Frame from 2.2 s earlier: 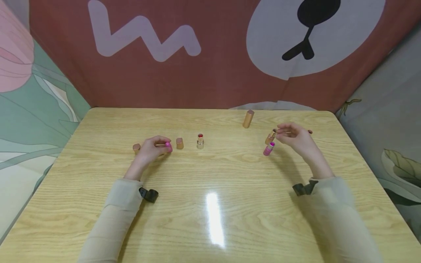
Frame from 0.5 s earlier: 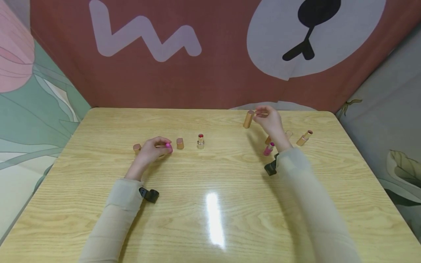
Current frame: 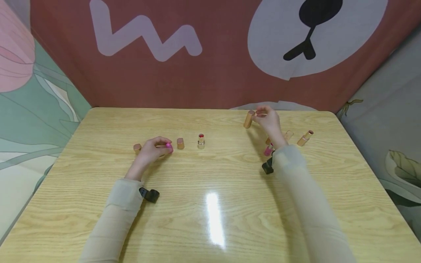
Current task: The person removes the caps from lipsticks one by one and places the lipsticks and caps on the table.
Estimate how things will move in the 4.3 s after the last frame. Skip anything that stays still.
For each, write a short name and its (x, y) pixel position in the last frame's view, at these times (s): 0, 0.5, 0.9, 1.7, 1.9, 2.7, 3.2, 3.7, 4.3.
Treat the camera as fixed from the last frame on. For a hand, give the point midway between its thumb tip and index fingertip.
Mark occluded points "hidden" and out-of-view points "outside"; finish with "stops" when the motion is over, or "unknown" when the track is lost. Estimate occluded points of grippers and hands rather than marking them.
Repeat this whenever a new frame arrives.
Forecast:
gold lipstick tube: (247, 124) (247, 125) (247, 124) (241, 128) (239, 129) (229, 134) (222, 141) (218, 145) (217, 147)
gold lipstick cap: (250, 116) (249, 117) (249, 117) (245, 120) (244, 121) (235, 125) (227, 129) (222, 133) (221, 134)
left hand: (173, 146) (173, 146) (173, 146) (174, 145) (173, 144) (181, 129) (205, 135) (217, 141) (221, 142)
right hand: (257, 113) (254, 114) (253, 114) (250, 115) (249, 116) (240, 120) (232, 125) (226, 129) (225, 129)

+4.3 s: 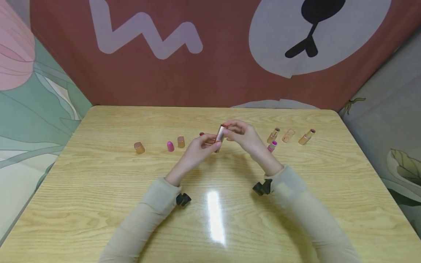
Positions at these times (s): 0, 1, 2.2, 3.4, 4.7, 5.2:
gold lipstick tube: (218, 145) (218, 146) (219, 146) (209, 141) (169, 130) (158, 130)
gold lipstick cap: (221, 132) (223, 132) (225, 131) (235, 126) (268, 126) (279, 127)
left hand: (221, 140) (223, 141) (223, 141) (213, 140) (171, 129) (160, 127)
right hand: (225, 128) (226, 130) (228, 129) (238, 123) (270, 123) (282, 125)

